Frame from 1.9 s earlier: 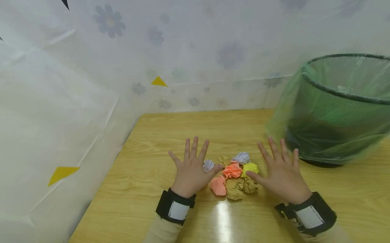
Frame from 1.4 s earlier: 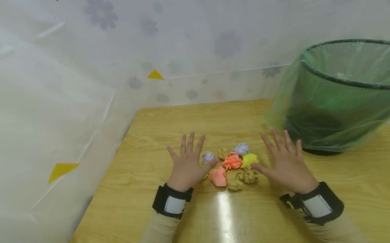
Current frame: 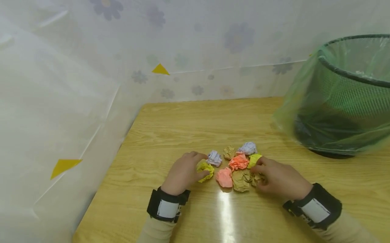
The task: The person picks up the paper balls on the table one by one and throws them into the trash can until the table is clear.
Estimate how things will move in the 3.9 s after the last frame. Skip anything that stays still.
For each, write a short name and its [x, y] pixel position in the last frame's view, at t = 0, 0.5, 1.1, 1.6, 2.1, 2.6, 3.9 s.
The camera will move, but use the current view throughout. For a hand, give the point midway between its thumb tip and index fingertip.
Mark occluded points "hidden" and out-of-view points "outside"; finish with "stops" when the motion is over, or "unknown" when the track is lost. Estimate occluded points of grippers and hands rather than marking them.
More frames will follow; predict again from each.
crumpled brown paper ball: [257, 178] [258, 180] [263, 179] [274, 172] [293, 157] [319, 135] [359, 113]
left hand: [210, 166] [211, 165] [213, 165] [212, 164] [214, 155] [213, 154] [208, 154]
right hand: [255, 181] [254, 183] [260, 183] [269, 174] [286, 162] [310, 140] [348, 123]

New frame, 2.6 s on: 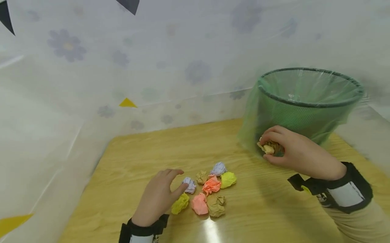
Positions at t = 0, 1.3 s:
crumpled brown paper ball: [268, 147] [289, 127]
right hand: [264, 153] [285, 135]

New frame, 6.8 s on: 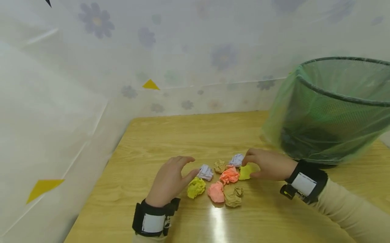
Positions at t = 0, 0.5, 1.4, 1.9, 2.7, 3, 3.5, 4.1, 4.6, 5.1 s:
crumpled yellow paper ball: [246, 172] [246, 172] [246, 175] [246, 177] [248, 177] [249, 176] [251, 171] [256, 162] [261, 156] [266, 152]
right hand: [248, 172] [246, 175] [246, 178] [247, 179] [248, 180] [249, 180] [251, 174] [257, 166] [262, 159] [266, 155]

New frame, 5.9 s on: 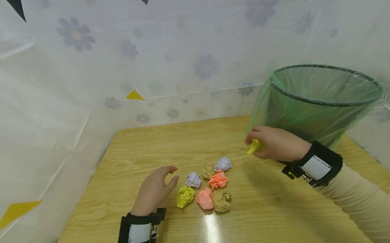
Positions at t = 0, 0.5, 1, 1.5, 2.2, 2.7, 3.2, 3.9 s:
crumpled yellow paper ball: [254, 146] [256, 141] [258, 138] [264, 131] [270, 127] [276, 123] [279, 119] [287, 113]
right hand: [253, 151] [255, 147] [257, 144] [261, 136] [266, 133] [272, 128] [275, 125] [282, 119]

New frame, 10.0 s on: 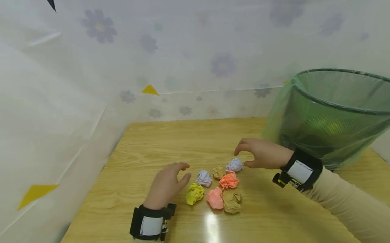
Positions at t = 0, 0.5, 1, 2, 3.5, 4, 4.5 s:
crumpled white paper ball: [235, 165] [234, 167] [235, 169] [238, 167] [255, 161] [259, 158] [264, 155]

